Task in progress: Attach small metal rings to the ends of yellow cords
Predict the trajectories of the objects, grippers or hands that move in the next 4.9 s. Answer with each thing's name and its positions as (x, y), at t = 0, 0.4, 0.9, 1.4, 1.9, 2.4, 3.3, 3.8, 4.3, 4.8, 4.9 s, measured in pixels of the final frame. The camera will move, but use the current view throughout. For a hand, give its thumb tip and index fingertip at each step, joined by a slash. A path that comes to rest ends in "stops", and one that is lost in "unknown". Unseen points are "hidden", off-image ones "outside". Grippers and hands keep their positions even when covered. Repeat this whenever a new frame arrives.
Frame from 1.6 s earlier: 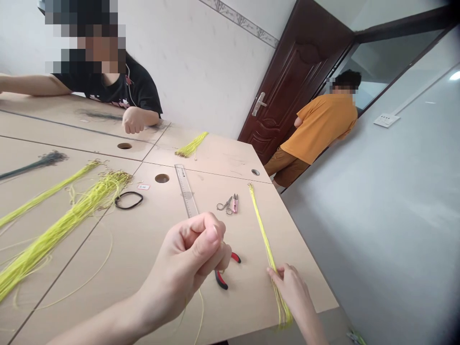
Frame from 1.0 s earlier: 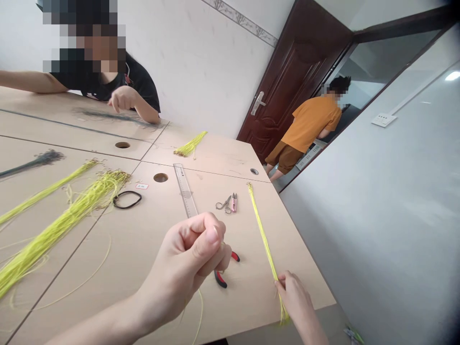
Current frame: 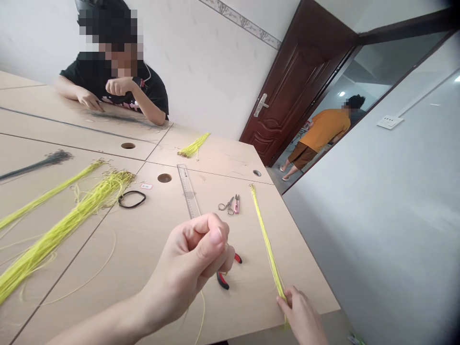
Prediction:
single yellow cord with metal hook: (203, 299) (200, 299) (192, 312) (185, 319) (180, 297) (217, 235) (249, 256) (249, 277) (256, 301) (252, 319) (254, 326)
left hand: (224, 225)/(210, 258) (221, 224)/(208, 259) (214, 220)/(195, 257) (193, 225)/(181, 265) (147, 233)/(151, 272) unknown
right hand: (282, 296)/(284, 302) (276, 281)/(279, 288) (277, 287)/(275, 285) (210, 293)/(210, 274) (217, 283)/(213, 289) (228, 224)/(229, 232) (266, 257)/(265, 254) (264, 286)/(266, 299) (262, 296)/(265, 311) (254, 316)/(258, 341) (252, 325)/(255, 344)

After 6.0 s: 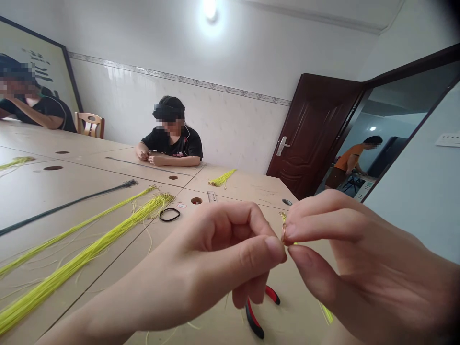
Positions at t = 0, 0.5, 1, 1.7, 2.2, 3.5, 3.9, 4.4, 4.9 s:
single yellow cord with metal hook: (283, 240) (288, 238) (281, 232) (284, 236) (286, 238) (286, 237) (283, 237) (282, 234) (211, 283)
left hand: (299, 243)/(276, 272) (297, 251)/(280, 269) (286, 234)/(276, 261) (293, 236)/(279, 265) (295, 243)/(277, 266) (297, 238)/(282, 264) (288, 238)/(277, 260) (282, 239)/(274, 260) (233, 242)/(228, 255)
right hand: (290, 237)/(292, 248) (291, 232)/(295, 254) (289, 250)/(293, 250) (285, 251)/(288, 242) (283, 254)/(286, 249) (291, 235)/(292, 249) (294, 241)/(303, 269) (303, 237)/(304, 263) (260, 243)/(265, 248)

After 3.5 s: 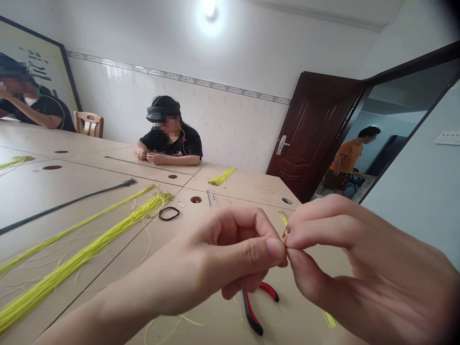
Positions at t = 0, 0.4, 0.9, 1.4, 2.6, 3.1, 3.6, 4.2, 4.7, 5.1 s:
single yellow cord with metal hook: (285, 240) (282, 239) (280, 236) (210, 284) (232, 268) (236, 276) (239, 283) (242, 286) (232, 295) (241, 285)
red and black pliers: (254, 298) (254, 298) (254, 298) (254, 298) (259, 302) (262, 293) (257, 298) (256, 301) (258, 305) (259, 305)
left hand: (296, 240)/(280, 268) (287, 240)/(275, 263) (280, 241)/(272, 263) (231, 242)/(227, 255) (235, 259)/(228, 271) (238, 274)/(233, 285) (238, 283)/(234, 294) (239, 285)/(235, 296) (233, 283)/(227, 299) (234, 299)/(228, 319)
right hand: (290, 236)/(291, 251) (293, 243)/(301, 272) (302, 238)/(303, 266) (259, 243)/(264, 249) (276, 317)/(255, 299) (267, 313)/(265, 289) (265, 313)/(261, 292) (262, 320)/(257, 298) (259, 325)/(257, 317) (257, 327)/(258, 323)

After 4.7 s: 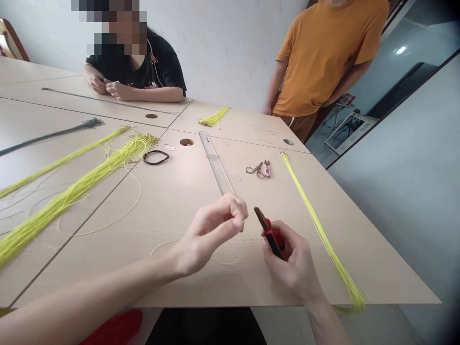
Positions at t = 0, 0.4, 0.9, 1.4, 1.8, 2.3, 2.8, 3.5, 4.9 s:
single yellow cord with metal hook: (243, 230) (249, 219) (249, 214) (246, 209) (250, 216) (256, 231) (258, 235) (230, 216) (180, 236)
red and black pliers: (270, 235) (269, 234) (267, 234) (283, 215) (274, 220) (279, 223) stops
clear plastic ruler: (219, 172) (219, 172) (219, 172) (219, 172) (219, 172) (219, 172) (219, 172) (219, 172) (238, 252)
left hand: (243, 219)/(236, 234) (246, 235)/(240, 252) (251, 213)/(247, 223) (250, 209)/(244, 221) (252, 218)/(250, 229) (256, 234)/(256, 241) (259, 241)/(256, 248) (241, 206)/(238, 213) (217, 179)/(210, 184)
right hand: (265, 246)/(263, 241) (263, 248)/(264, 245) (262, 248)/(260, 240) (278, 225)/(285, 213) (270, 222)/(279, 215) (263, 231)/(259, 232) (261, 239)/(260, 245) (266, 218)/(260, 218) (264, 308)/outside

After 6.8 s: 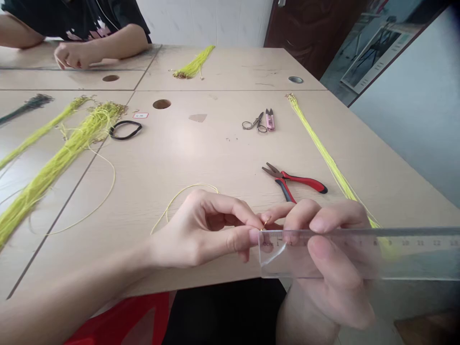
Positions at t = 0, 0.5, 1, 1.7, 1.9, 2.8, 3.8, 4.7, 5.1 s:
single yellow cord with metal hook: (263, 228) (263, 230) (262, 229) (224, 169) (226, 169) (258, 221) (263, 228) stops
clear plastic ruler: hidden (361, 247) (360, 246) (253, 198) (239, 200) (231, 206) stops
left hand: (263, 238)/(269, 246) (262, 242)/(274, 251) (261, 240)/(273, 251) (228, 169)/(224, 184) (230, 170)/(226, 186) (250, 222)/(250, 230) (255, 228)/(255, 236) (251, 232)/(247, 244) (249, 232)/(245, 243)
right hand: (320, 233)/(330, 240) (313, 235)/(326, 236) (311, 233)/(326, 235) (252, 226)/(269, 257) (244, 224)/(270, 255) (267, 218)/(266, 230) (271, 223)/(269, 243) (270, 226)/(267, 238) (270, 226)/(263, 237)

